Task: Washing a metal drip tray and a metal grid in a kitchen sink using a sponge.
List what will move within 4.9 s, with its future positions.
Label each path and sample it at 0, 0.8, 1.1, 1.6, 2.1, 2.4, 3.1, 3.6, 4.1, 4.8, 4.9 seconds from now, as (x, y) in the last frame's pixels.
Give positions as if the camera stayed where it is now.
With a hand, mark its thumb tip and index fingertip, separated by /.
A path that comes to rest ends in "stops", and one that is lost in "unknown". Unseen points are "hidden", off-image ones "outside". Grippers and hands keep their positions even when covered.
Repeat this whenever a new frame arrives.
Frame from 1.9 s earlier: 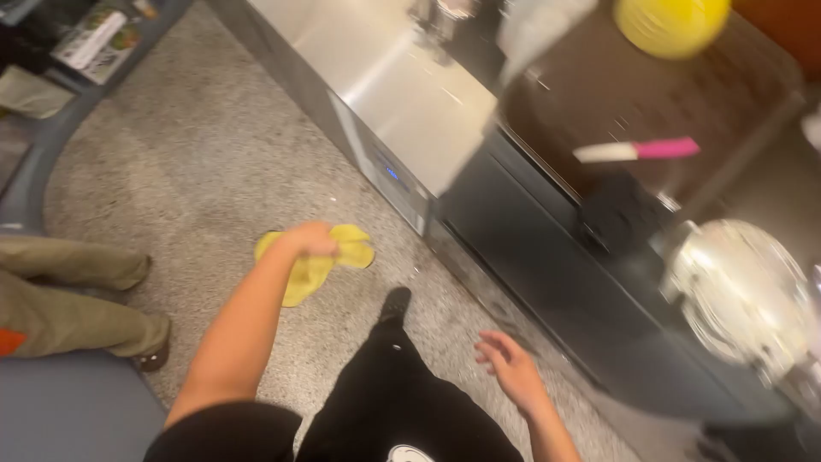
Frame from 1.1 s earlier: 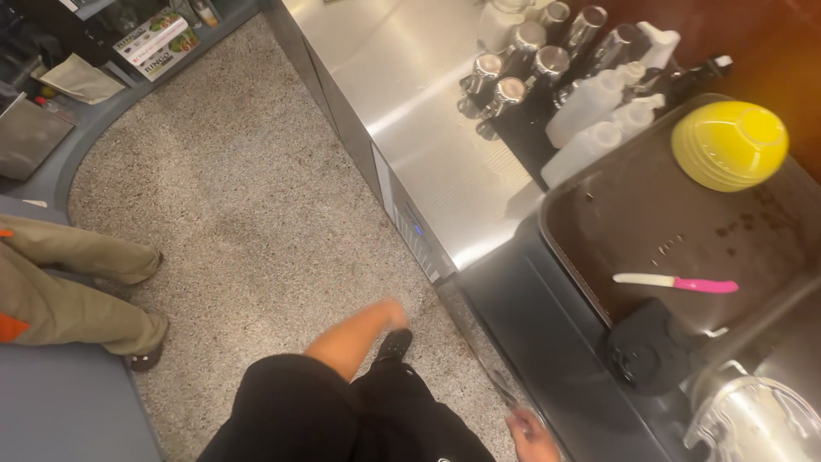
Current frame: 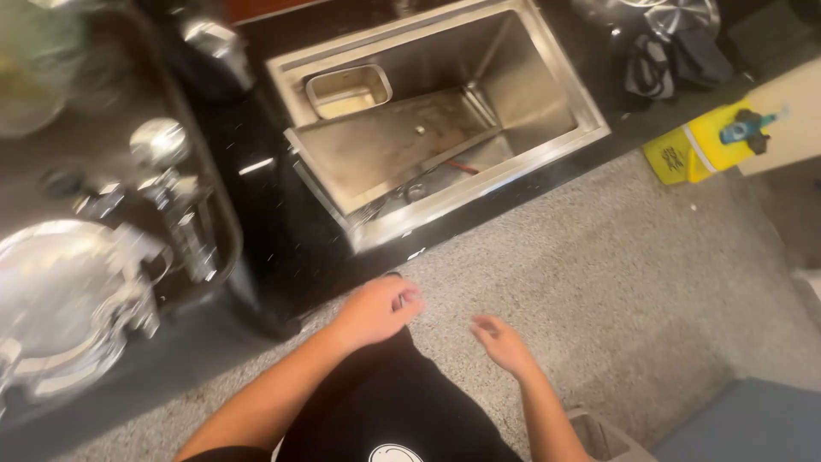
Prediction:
metal drip tray: (391, 148) (422, 138) (435, 137) (454, 112) (449, 116) (449, 114) (444, 114) (444, 107) (438, 116) (429, 125) (429, 124)
dark sponge: hidden outside outside outside outside outside outside (460, 111) (411, 140) (414, 113) (424, 117)
metal wire grid: (308, 180) (308, 180) (326, 186) (341, 155) (332, 163) (331, 165) (326, 178) stops
left hand: (419, 311)/(415, 300) (354, 185)/(315, 189) (367, 192)/(352, 210) (388, 151)/(378, 168) (380, 151)/(369, 170) (382, 153)/(373, 176) (377, 155)/(379, 175) (374, 135)/(365, 147) (361, 146)/(361, 156) (356, 164)/(354, 169) (355, 161)/(355, 169)
right hand: (474, 332)/(476, 323) (461, 36)/(461, 15) (444, 29)/outside (456, 57)/(447, 50) outside (433, 17)/(430, 33) (482, 6)/outside (452, 113)/(452, 105) (414, 168)/(387, 156) (410, 140)/(397, 128) (418, 145)/(408, 137)

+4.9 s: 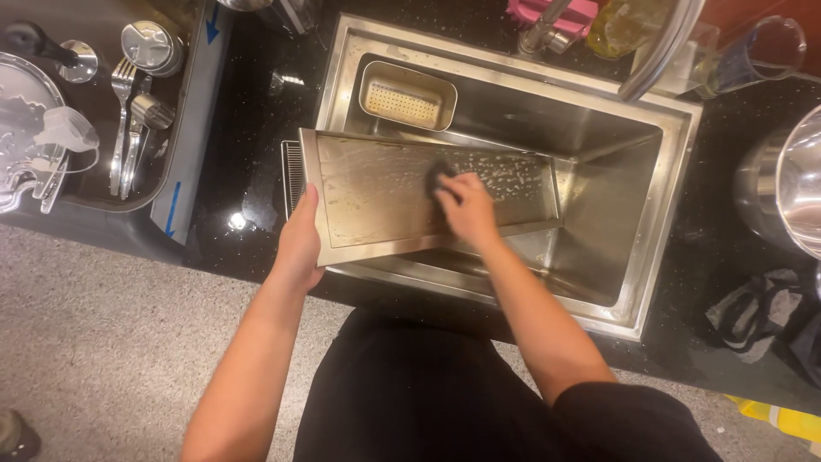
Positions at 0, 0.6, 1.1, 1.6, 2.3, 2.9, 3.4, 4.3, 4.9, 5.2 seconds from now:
metal drip tray: (426, 195) (436, 189) (437, 196) (439, 186) (432, 190) (431, 191) (433, 196) (429, 202) (429, 212) (425, 209)
dark sponge: (441, 178) (354, 212) (344, 153) (398, 170) (396, 157) (403, 149) (332, 159) (340, 244) (353, 229) (504, 207)
left hand: (310, 187)/(330, 185) (314, 178)/(344, 183) (318, 185)/(340, 181) (320, 173)/(336, 169) (318, 178)/(329, 175) (314, 184)/(334, 177) (307, 187)/(340, 184) (295, 194)/(331, 199) (298, 206)/(333, 204) (297, 203)/(328, 204)
right hand: (431, 195)/(429, 179) (372, 227)/(357, 214) (336, 166)/(341, 145) (376, 164)/(379, 175) (388, 156)/(392, 142) (397, 145)/(405, 134) (334, 176)/(326, 150) (349, 254)/(346, 236) (363, 254)/(342, 234) (498, 216)/(504, 204)

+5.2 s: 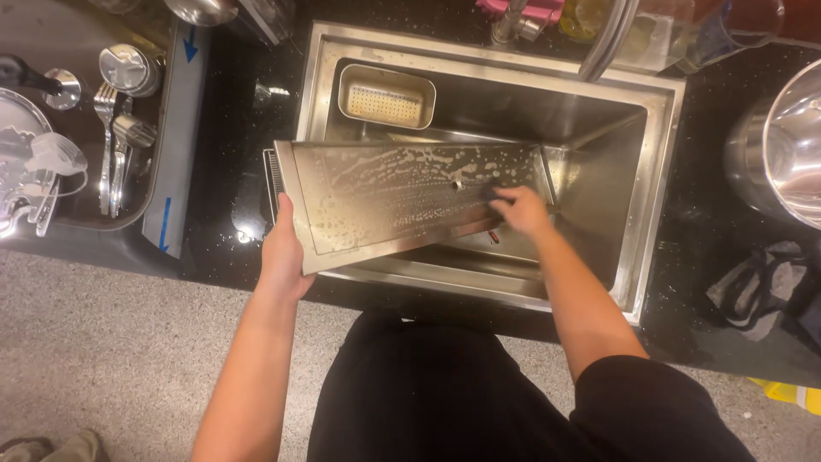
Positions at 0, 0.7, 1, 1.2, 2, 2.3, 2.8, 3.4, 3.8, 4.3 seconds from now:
dark sponge: (495, 196) (524, 200) (657, 59) (652, 29) (579, 119) (501, 183) (457, 186) (463, 208) (504, 210) (366, 258)
left hand: (282, 199)/(315, 200) (287, 187)/(317, 190) (292, 179)/(323, 185) (293, 179)/(321, 186) (294, 174)/(323, 188) (292, 183)/(323, 195) (288, 196)/(316, 201) (284, 209)/(312, 208) (293, 213)/(319, 204) (292, 215)/(320, 211)
right hand: (491, 206)/(497, 193) (521, 195)/(524, 183) (655, 51)/(675, 36) (643, 40)/(667, 11) (571, 124)/(583, 118) (498, 176)/(521, 175) (452, 182)/(467, 159) (472, 227)/(455, 202) (499, 208)/(510, 202) (385, 280)/(377, 267)

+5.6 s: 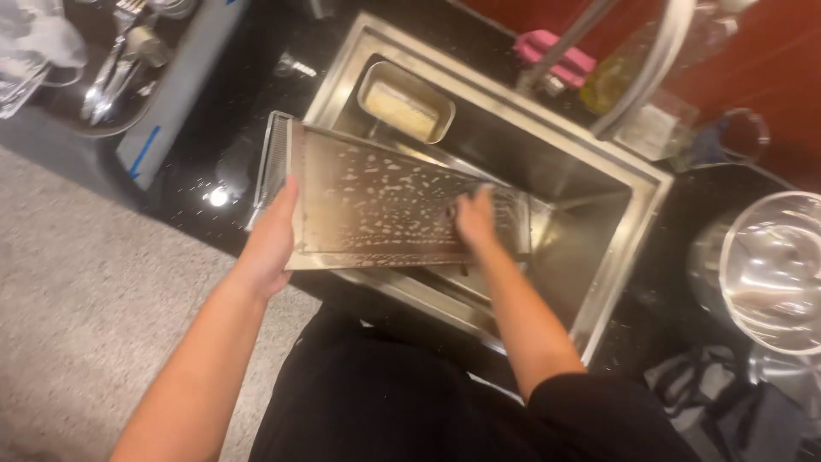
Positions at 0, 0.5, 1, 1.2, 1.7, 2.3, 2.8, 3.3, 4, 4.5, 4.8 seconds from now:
metal drip tray: (403, 208) (405, 213) (410, 221) (430, 236) (442, 239) (461, 242) (493, 253) (492, 240) (406, 217) stops
dark sponge: (467, 205) (361, 173) (458, 216) (442, 256) (604, 227) (647, 146) (668, 145) (520, 257) (497, 253) (477, 239) (480, 234)
left hand: (292, 181)/(321, 180) (292, 185)/(323, 185) (339, 221)/(344, 173) (377, 309)/(383, 218) (367, 301)/(359, 264) (383, 291)/(374, 278) (454, 329)/(434, 310) (449, 284)/(429, 250) (360, 296)/(353, 275) (343, 278)/(321, 249) (423, 285)/(397, 267)
right hand: (464, 197)/(487, 183) (378, 200)/(360, 158) (451, 235)/(462, 208) (433, 295)/(441, 248) (585, 225)/(609, 210) (638, 164)/(661, 132) (656, 156)/(686, 134) (520, 261)/(523, 237) (495, 256)/(500, 239) (472, 244)/(484, 225) (494, 244)/(492, 215)

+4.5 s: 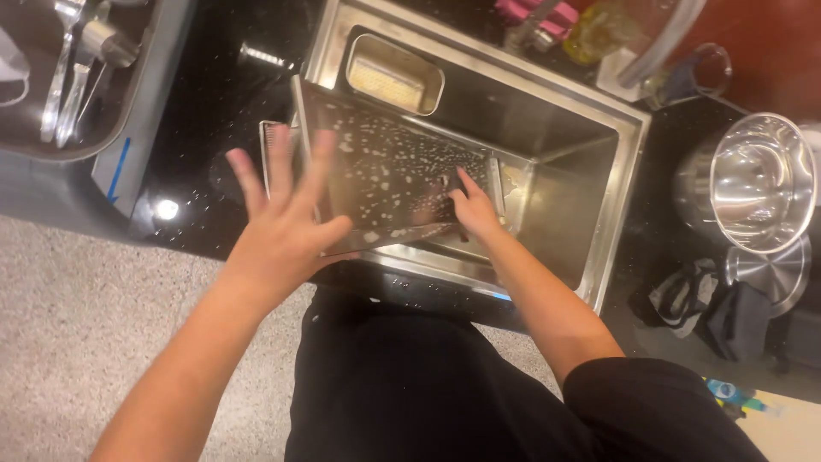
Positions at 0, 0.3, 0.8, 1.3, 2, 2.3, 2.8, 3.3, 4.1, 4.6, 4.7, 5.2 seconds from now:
metal drip tray: (391, 173) (414, 171) (549, 172) (474, 142) (459, 155) (431, 195) (421, 191) (432, 175) (424, 170) (416, 177) (424, 176) (444, 181)
dark sponge: (457, 189) (470, 182) (591, 208) (518, 178) (539, 159) (503, 157) (492, 134) (623, 54) (453, 155) (426, 158) (472, 166) (341, 159)
left hand: (356, 252)/(329, 227) (444, 241)/(417, 229) (544, 214)/(528, 160) (465, 141)/(425, 88) (450, 190)/(403, 177) (398, 157)/(370, 148) (381, 131)/(370, 130) (337, 88)/(322, 119) (312, 103)/(343, 116) (301, 108)/(340, 116) (304, 109)/(338, 119) (271, 97)/(348, 101)
right hand: (454, 194)/(461, 173) (486, 189)/(480, 160) (594, 215)/(614, 198) (496, 197)/(518, 156) (540, 176)/(540, 150) (501, 173)/(497, 151) (485, 156)/(486, 130) (620, 61)/(642, 29) (450, 156)/(461, 135) (414, 172)/(424, 138) (464, 165)/(474, 147) (336, 189)/(323, 127)

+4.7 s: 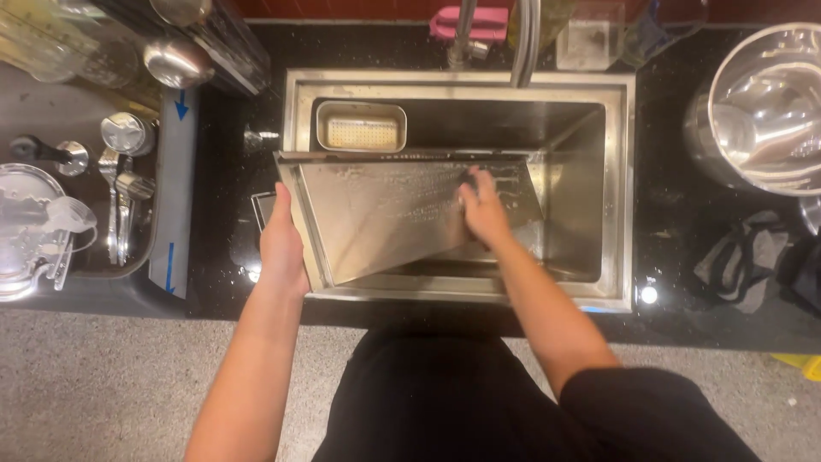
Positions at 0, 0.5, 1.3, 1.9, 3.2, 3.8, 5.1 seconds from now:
metal drip tray: (404, 209) (414, 209) (418, 208) (415, 193) (399, 205) (396, 230) (413, 224)
dark sponge: (470, 184) (297, 220) (331, 167) (403, 262) (518, 204) (523, 189) (382, 176)
left hand: (279, 189)/(318, 186) (241, 190)/(309, 171) (261, 188)/(360, 160) (295, 166)/(345, 153) (330, 214)/(310, 189) (331, 242)/(294, 216) (349, 260)/(325, 213)
right hand: (460, 185)/(468, 165) (301, 245)/(273, 201) (334, 181)/(332, 159) (410, 282)/(401, 259) (519, 196)/(531, 194) (516, 176)/(519, 184) (382, 183)/(384, 161)

